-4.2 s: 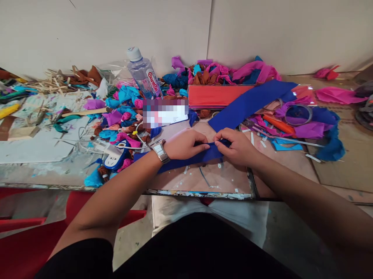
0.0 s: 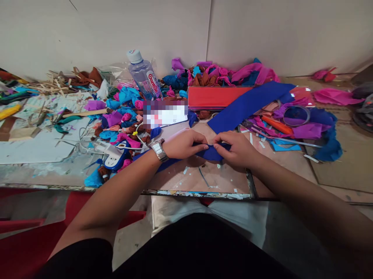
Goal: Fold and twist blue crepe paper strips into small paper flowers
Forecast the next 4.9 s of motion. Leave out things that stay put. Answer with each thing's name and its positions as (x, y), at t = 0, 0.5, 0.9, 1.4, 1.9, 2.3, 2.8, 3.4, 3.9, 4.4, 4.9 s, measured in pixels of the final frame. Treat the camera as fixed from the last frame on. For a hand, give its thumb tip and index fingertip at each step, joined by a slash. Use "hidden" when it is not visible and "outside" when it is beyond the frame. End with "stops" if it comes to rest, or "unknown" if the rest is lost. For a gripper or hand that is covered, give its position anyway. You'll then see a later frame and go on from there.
blue crepe paper strip: (209, 154) (201, 158) (191, 160) (191, 159) (191, 160) (190, 160) (190, 159) (193, 157) (195, 158) (201, 156) (209, 152)
left hand: (208, 147)/(203, 152) (208, 151)/(203, 155) (203, 150)/(206, 154) (210, 147)/(205, 153) (204, 150)/(209, 153) (203, 151)/(208, 154) (200, 153)/(205, 154) (209, 145)/(204, 151) (210, 146)/(205, 150) (211, 145)/(208, 149) (211, 144)/(211, 146)

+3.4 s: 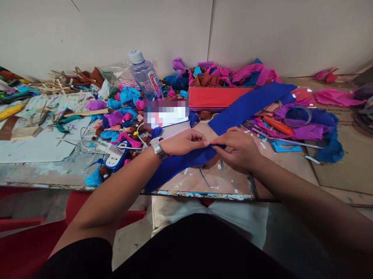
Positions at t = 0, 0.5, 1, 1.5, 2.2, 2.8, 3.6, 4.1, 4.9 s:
blue crepe paper strip: (194, 157) (196, 158) (202, 156) (209, 152) (211, 152) (207, 144) (209, 153) (209, 154) (205, 153)
left hand: (210, 145)/(205, 151) (211, 147)/(206, 151) (211, 145)/(208, 149) (212, 145)/(211, 146) (210, 147)/(209, 150) (194, 139)/(197, 140) (206, 148)/(207, 150) (206, 149)/(204, 154) (201, 152)/(206, 156)
right hand: (214, 147)/(209, 145) (212, 147)/(210, 146) (213, 146)/(211, 145) (214, 144)/(212, 145) (216, 146)/(214, 146) (221, 141)/(221, 141) (215, 148)/(212, 148) (214, 149)/(213, 150) (211, 148)/(207, 146)

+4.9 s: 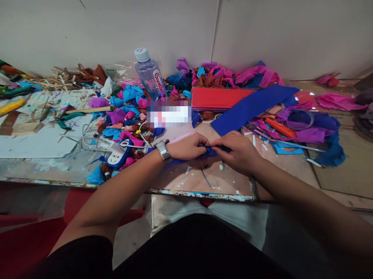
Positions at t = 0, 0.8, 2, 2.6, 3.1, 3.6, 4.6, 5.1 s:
left hand: (204, 152)/(209, 157) (214, 147)/(207, 156) (214, 148)/(210, 153) (215, 146)/(210, 151) (209, 146)/(210, 149) (211, 148)/(211, 151) (208, 150)/(206, 155) (208, 151)/(207, 156)

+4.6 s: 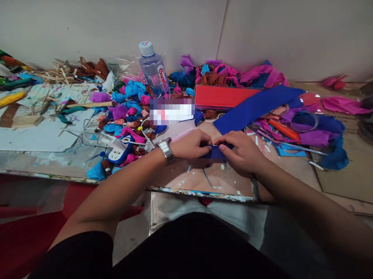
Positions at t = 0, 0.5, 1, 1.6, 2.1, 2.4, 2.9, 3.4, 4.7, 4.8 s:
blue crepe paper strip: (214, 153) (206, 156) (202, 156) (201, 156) (214, 151) (216, 151) (218, 150) (219, 150) (199, 157) (199, 156)
left hand: (211, 149)/(208, 154) (210, 150)/(209, 156) (209, 151)/(209, 157) (216, 147)/(210, 155) (215, 145)/(211, 152) (216, 145)/(211, 151) (217, 145)/(213, 148) (217, 147)/(212, 151) (213, 152)/(213, 159) (213, 151)/(213, 158)

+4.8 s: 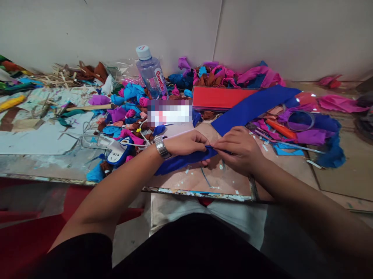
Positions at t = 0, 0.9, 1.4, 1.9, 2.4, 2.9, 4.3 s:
blue crepe paper strip: (197, 157) (202, 155) (215, 149) (216, 147) (214, 148) (214, 151) (211, 150)
left hand: (211, 152)/(211, 158) (215, 145)/(209, 153) (215, 144)/(211, 149) (214, 143)/(210, 146) (213, 145)/(213, 149) (214, 149)/(208, 156) (212, 146)/(207, 152)
right hand: (215, 150)/(211, 150) (217, 147)/(214, 147) (218, 143)/(216, 144) (218, 143)/(217, 143) (219, 144)/(219, 145) (216, 147)/(215, 145) (215, 147)/(213, 146)

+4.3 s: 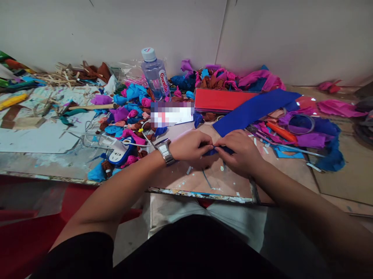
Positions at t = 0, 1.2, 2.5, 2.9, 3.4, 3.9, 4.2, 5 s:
blue crepe paper strip: (212, 152) (216, 146) (215, 148) (214, 142) (214, 142) (209, 146) (211, 148) (193, 158)
left hand: (214, 147)/(209, 153) (211, 149)/(208, 153) (212, 150)/(209, 155) (205, 140)/(204, 149) (204, 146)/(204, 145) (208, 143)/(202, 151) (207, 147)/(204, 151) (206, 152)/(203, 160)
right hand: (217, 148)/(214, 148) (222, 144)/(221, 145) (221, 145)/(221, 147) (229, 139)/(228, 140) (225, 140)/(224, 140) (210, 143)/(210, 144) (211, 146)/(210, 147) (207, 149)/(206, 148)

